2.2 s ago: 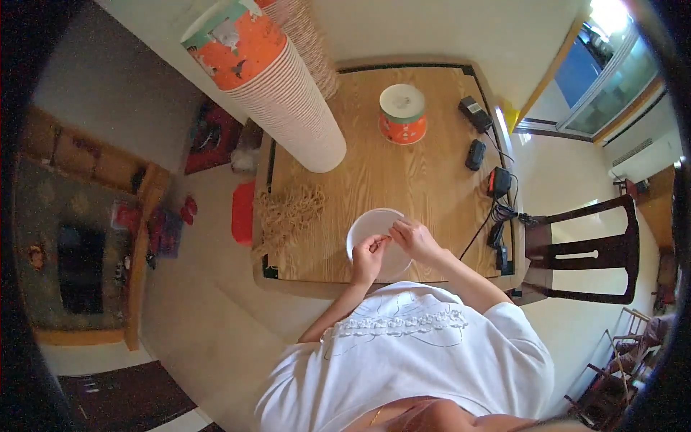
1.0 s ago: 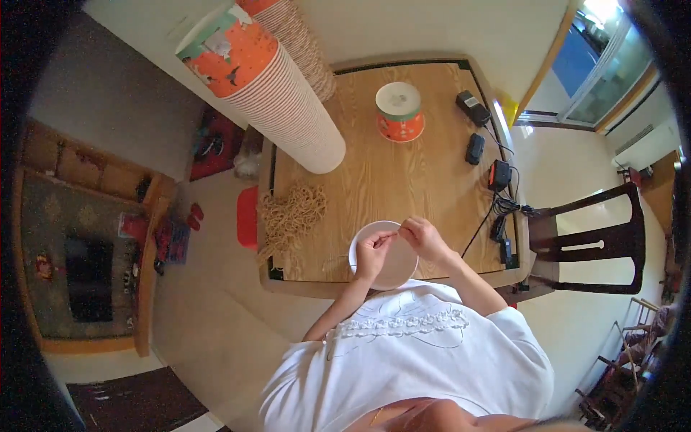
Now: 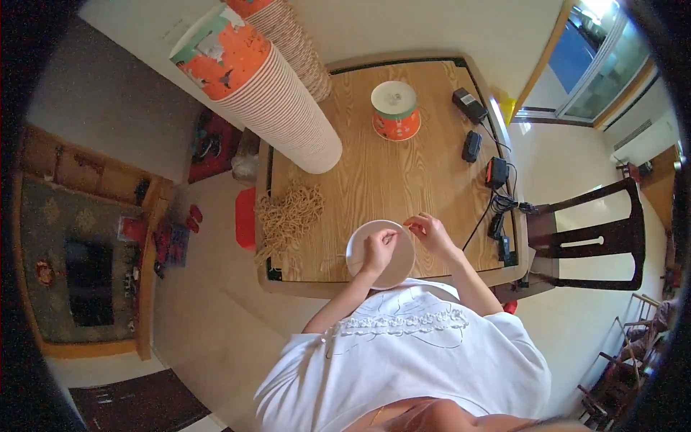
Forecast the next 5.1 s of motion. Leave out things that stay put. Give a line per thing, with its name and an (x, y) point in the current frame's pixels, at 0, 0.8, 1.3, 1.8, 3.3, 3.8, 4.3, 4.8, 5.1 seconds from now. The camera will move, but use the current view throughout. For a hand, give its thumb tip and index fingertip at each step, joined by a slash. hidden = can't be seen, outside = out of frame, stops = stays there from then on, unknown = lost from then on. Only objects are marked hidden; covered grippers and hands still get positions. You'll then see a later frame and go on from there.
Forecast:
paper bucket with white interior: (380, 254) (380, 255) (379, 255) (388, 254) (409, 253) (418, 250) stops
short piece of tan twine: (399, 230) (401, 230) (400, 231) (398, 219) (390, 214) (390, 216) (390, 223) stops
left hand: (397, 235)/(395, 234) (396, 233)/(394, 233) (397, 232)/(396, 232) (395, 222)/(392, 220) (390, 218)/(391, 221) (391, 219)/(391, 221) (387, 228)/(385, 222) (391, 229)/(394, 224) (395, 227)/(396, 226)
right hand: (413, 228)/(407, 224) (412, 231)/(407, 226) (410, 233)/(404, 228) (408, 219)/(408, 217) (394, 213)/(387, 207) (395, 212)/(400, 211) (395, 211)/(400, 210) (396, 219)/(397, 218) (399, 220)/(400, 219)

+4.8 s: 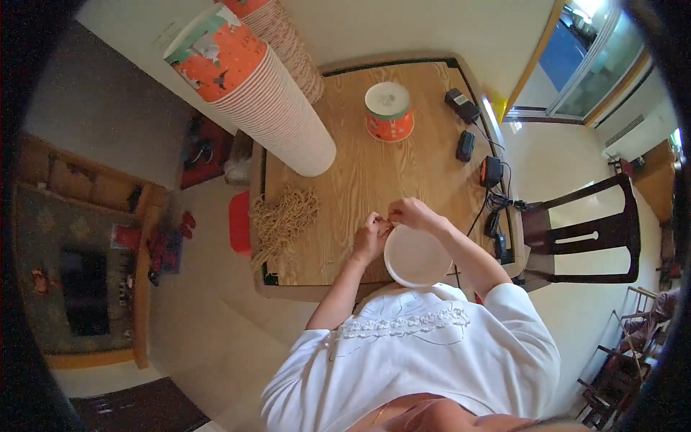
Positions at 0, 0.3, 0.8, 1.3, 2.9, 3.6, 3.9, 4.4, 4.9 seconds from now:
left hand: (387, 229)/(390, 225) (391, 227)/(392, 226) (382, 221)/(387, 221) (378, 220)/(381, 221) (376, 227)/(376, 222) (377, 224)/(380, 223) (370, 222)/(376, 222) (375, 225)/(378, 226) (376, 225)/(377, 223)

